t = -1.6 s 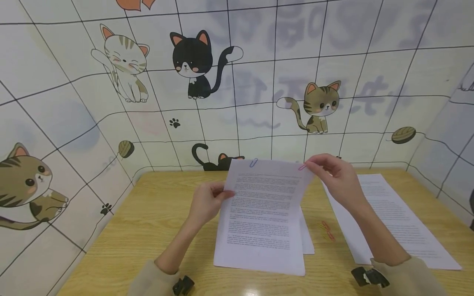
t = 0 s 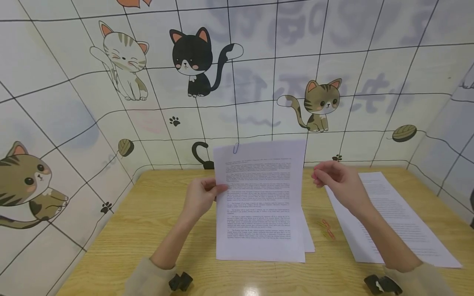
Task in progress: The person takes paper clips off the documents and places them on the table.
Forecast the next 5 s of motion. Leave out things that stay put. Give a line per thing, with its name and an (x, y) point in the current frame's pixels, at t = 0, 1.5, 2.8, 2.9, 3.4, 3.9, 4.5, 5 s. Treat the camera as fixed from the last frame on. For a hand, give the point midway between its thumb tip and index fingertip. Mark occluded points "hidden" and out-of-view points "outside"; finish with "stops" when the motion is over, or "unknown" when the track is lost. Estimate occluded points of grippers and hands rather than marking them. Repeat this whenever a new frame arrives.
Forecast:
stack of printed white sheets: (259, 201) (259, 202) (259, 202) (259, 202) (260, 203) (260, 204) (257, 210) (256, 212)
pink paper clip: (313, 175) hidden (316, 227) stops
blue paper clip: (236, 148) (236, 149) (237, 150) (237, 150) (238, 151) (240, 151) (252, 162) (260, 166)
right hand: (318, 173) (316, 218) (319, 204) (319, 200) (308, 183) (295, 170) (284, 161) (273, 166)

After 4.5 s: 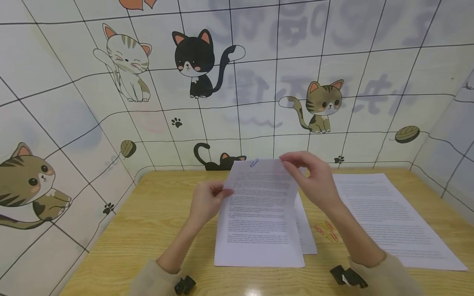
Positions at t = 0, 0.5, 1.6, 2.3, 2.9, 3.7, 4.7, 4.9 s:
blue paper clip: (254, 163) (262, 168) (278, 163) (296, 167) (305, 192) (317, 217) (326, 231) (326, 231)
right hand: (286, 162) (275, 167) (284, 161) (302, 166) (309, 189) (319, 215) (329, 229) (327, 227)

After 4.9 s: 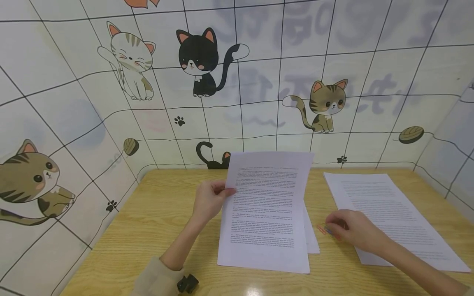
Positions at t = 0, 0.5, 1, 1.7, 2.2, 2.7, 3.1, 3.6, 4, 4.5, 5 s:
stack of printed white sheets: (264, 210) (265, 210) (265, 209) (267, 206) (267, 202) (267, 200) (271, 192) (256, 185) (238, 184) (219, 185) (202, 187)
left hand: (238, 189) (238, 190) (238, 190) (238, 189) (237, 188) (236, 185) (235, 188) (222, 184) (204, 182) (187, 178) (172, 179)
right hand: (330, 227) (329, 215) (327, 200) (316, 187) (306, 192) (308, 195) (312, 189) (298, 182) (279, 182) (257, 182) (239, 185)

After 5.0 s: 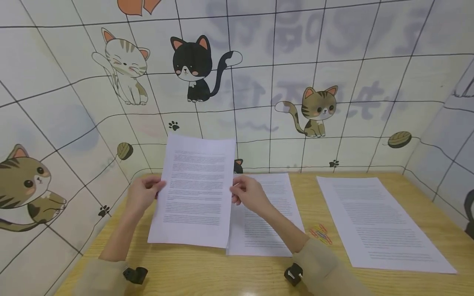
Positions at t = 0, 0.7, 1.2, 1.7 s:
stack of printed white sheets: (196, 191) (183, 199) (179, 207) (177, 211)
left hand: (166, 183) (157, 190) (154, 195) (154, 199)
right hand: (233, 188) (220, 196) (216, 205) (214, 209)

